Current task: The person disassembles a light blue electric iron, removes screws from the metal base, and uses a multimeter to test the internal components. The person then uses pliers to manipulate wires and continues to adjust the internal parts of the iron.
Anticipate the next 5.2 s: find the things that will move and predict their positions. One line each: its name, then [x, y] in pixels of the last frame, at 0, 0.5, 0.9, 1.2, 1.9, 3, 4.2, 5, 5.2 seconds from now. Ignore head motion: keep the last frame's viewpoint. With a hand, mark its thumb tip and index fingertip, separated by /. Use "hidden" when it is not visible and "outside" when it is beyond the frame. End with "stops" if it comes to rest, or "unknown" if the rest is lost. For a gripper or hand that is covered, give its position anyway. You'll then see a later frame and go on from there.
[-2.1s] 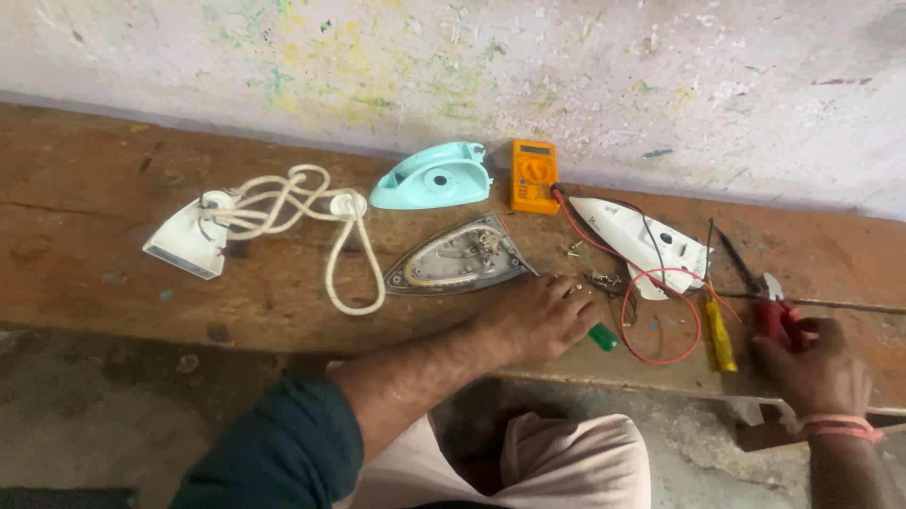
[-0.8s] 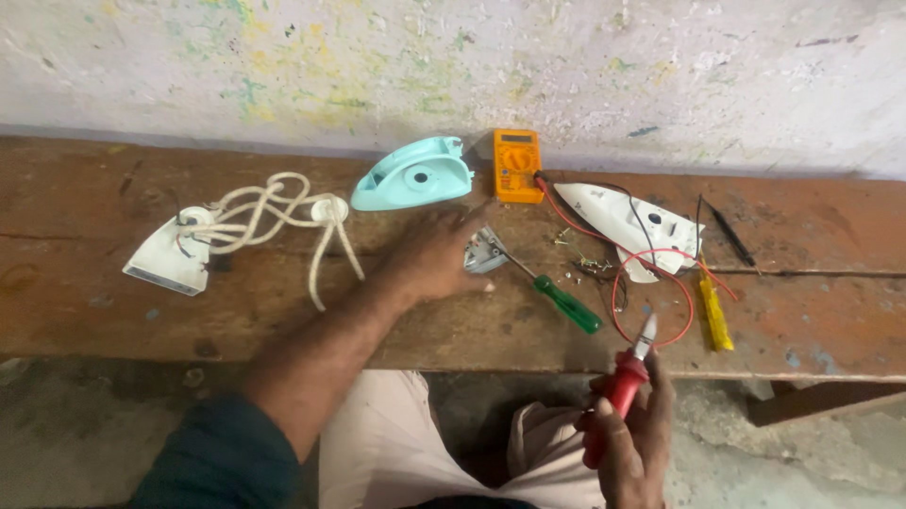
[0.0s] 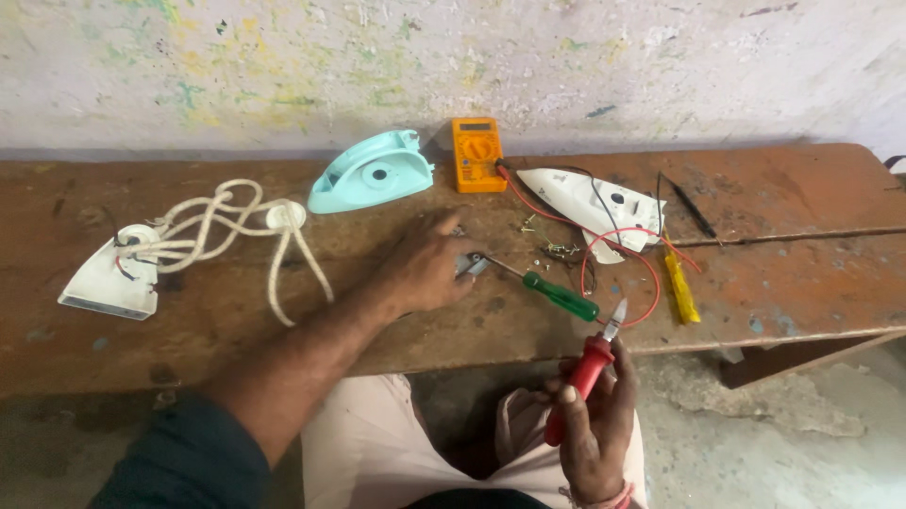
red-handled pliers: [589, 368] [549, 375] [552, 362] [538, 355] [550, 353] [523, 355] [577, 273] stops
green-handled screwdriver: [538, 283] [538, 283] [538, 283] [538, 283] [538, 283] [538, 283] [538, 283] [496, 250] [502, 238]
metal iron soleplate: [464, 263] [455, 265] [456, 262] [456, 263] [454, 262] [452, 260] [429, 256] stops
left hand: [472, 283]/[485, 249] [463, 288]/[477, 252] [462, 286]/[475, 251] [461, 283]/[475, 250] [460, 283]/[474, 248] [455, 282]/[470, 246] [446, 294]/[415, 205] [445, 297]/[404, 209] [443, 297]/[404, 209]
right hand: [568, 391]/[609, 344] [578, 389]/[611, 347] [578, 385]/[611, 341] [580, 381]/[609, 338] [600, 368]/[612, 337] [596, 365]/[611, 331] [572, 295]/[579, 273] [524, 267]/[531, 267] [521, 256]/[534, 254]

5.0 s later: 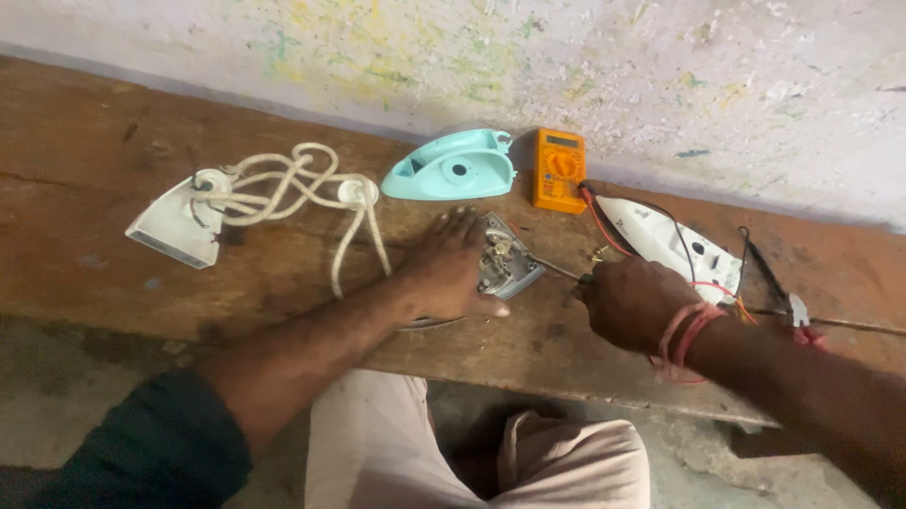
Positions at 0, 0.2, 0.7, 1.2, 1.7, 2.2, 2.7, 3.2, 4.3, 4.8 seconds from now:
green-handled screwdriver: [580, 280] [589, 267] [583, 288] [581, 282] [577, 283] [580, 286] [585, 285] [587, 282] [565, 250] [580, 273]
right hand: [589, 299]/[592, 299] [588, 287]/[599, 287] [583, 296]/[604, 295] [586, 298]/[598, 298] [578, 279]/[595, 314] [587, 310]/[600, 294] [583, 287]/[592, 302] [586, 297]/[592, 291] [572, 260]/[577, 251] [590, 295]/[589, 276]

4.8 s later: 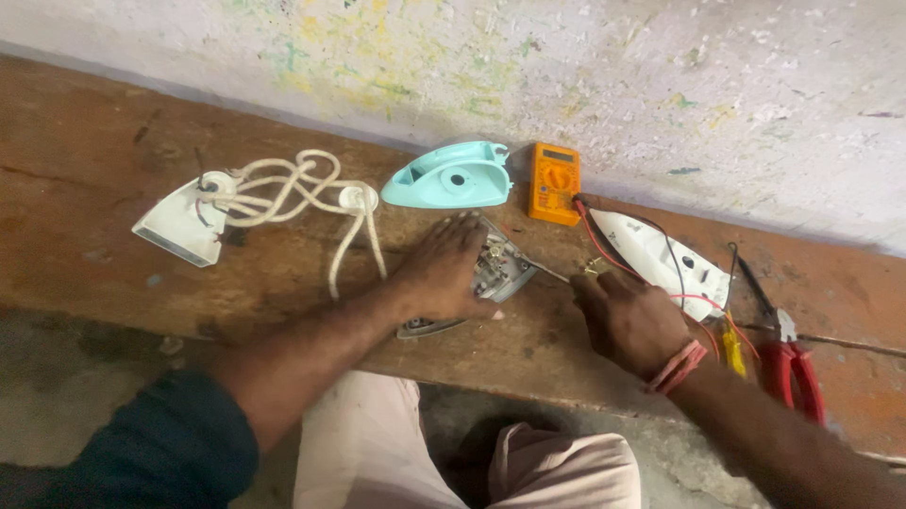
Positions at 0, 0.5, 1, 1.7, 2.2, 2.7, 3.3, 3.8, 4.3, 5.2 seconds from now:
green-handled screwdriver: [571, 283] [571, 288] [561, 290] [593, 343] [553, 334] [558, 334] [545, 329] [537, 330] [535, 326] [543, 318]
metal iron soleplate: [481, 276] [478, 274] [480, 278] [474, 274] [482, 288] [473, 292] stops
left hand: [494, 316]/[478, 221] [493, 316]/[479, 222] [490, 313]/[479, 222] [471, 332]/[465, 241] [429, 292]/[486, 262] [438, 316]/[469, 248] [439, 317]/[462, 247] stops
right hand: [580, 305]/[579, 286] [572, 299]/[561, 280] [570, 312]/[565, 288] [614, 372]/[594, 339] [575, 363]/[554, 328] [577, 354]/[558, 327] [554, 349]/[545, 335] [539, 352]/[549, 319] [536, 334]/[544, 341] [553, 333]/[567, 325]

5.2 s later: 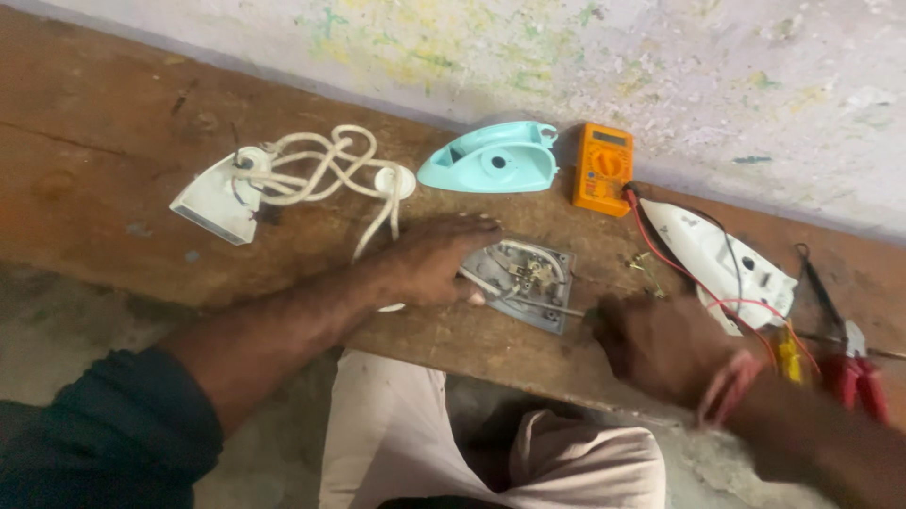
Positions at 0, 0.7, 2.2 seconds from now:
red-handled pliers: [858, 370] [858, 370] [588, 374]
green-handled screwdriver: [586, 315] [648, 327] [656, 337]
metal iron soleplate: [514, 281] [516, 268] [529, 267]
left hand: [475, 303]/[500, 233] [485, 293]/[501, 228] [517, 259]/[503, 233]
right hand: [595, 331]/[611, 323] [645, 345]/[651, 330] [603, 406]/[571, 383]

